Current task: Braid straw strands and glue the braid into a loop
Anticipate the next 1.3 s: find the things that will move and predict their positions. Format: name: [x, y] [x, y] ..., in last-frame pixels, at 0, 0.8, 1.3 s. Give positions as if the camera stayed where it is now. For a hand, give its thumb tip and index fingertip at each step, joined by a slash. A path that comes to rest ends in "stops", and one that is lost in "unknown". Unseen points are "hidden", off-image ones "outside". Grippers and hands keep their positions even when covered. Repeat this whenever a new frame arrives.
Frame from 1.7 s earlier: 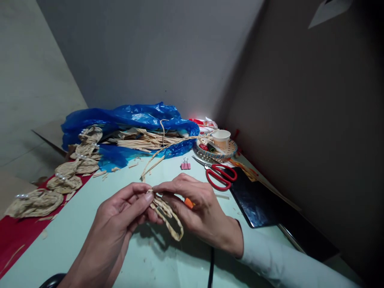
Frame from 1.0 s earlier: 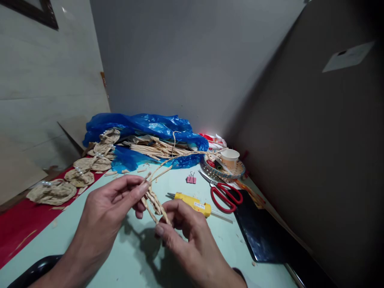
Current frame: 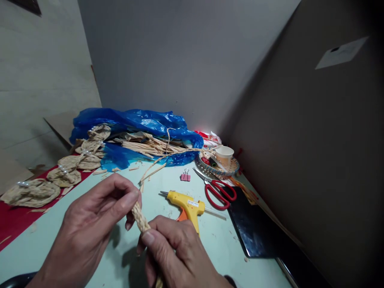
right hand: [140, 236]/[135, 262] [129, 230]/[131, 253] [179, 202]/[183, 221]

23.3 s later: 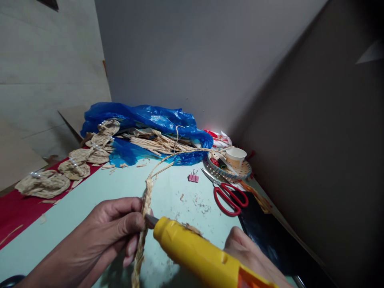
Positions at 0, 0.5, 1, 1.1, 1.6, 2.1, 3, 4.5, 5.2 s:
braided straw strip: [142, 236] [140, 234] [129, 229] [129, 229] [135, 242] [143, 242] [134, 210] [144, 212] [145, 216]
yellow hot glue gun: hidden hidden [223, 202] [216, 199] [201, 213] [197, 212] stops
left hand: [154, 216]/[151, 217] [153, 208]/[146, 215] [136, 193]/[131, 201] [134, 192]/[130, 197] [139, 198]/[133, 202] [139, 200]/[132, 205] [140, 209]/[137, 208] [154, 246]/[141, 218] [157, 235]/[144, 225]

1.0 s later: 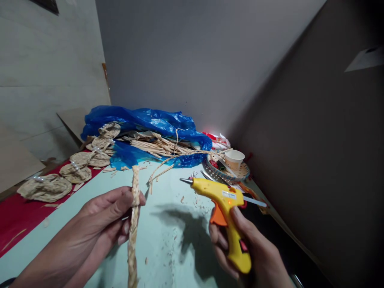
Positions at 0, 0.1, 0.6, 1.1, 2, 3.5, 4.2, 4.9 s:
braided straw strip: [133, 230] [133, 231] [139, 243] [147, 243] [138, 213] [148, 214] [149, 218] [150, 220]
yellow hot glue gun: [223, 203] [216, 201] [202, 215] [198, 214] stops
left hand: [140, 196]/[134, 204] [138, 195]/[133, 200] [143, 200]/[136, 205] [143, 202]/[135, 207] [144, 212]/[141, 210] [157, 247]/[144, 220] [160, 236]/[147, 226] [157, 226]/[139, 235]
right hand: [229, 207]/[213, 234] [218, 206]/[210, 226] [207, 222]/[222, 250] outside/[176, 285] [153, 241]/[156, 253] [152, 254]/[157, 233] [145, 259]/[146, 235] [158, 255]/[154, 261]

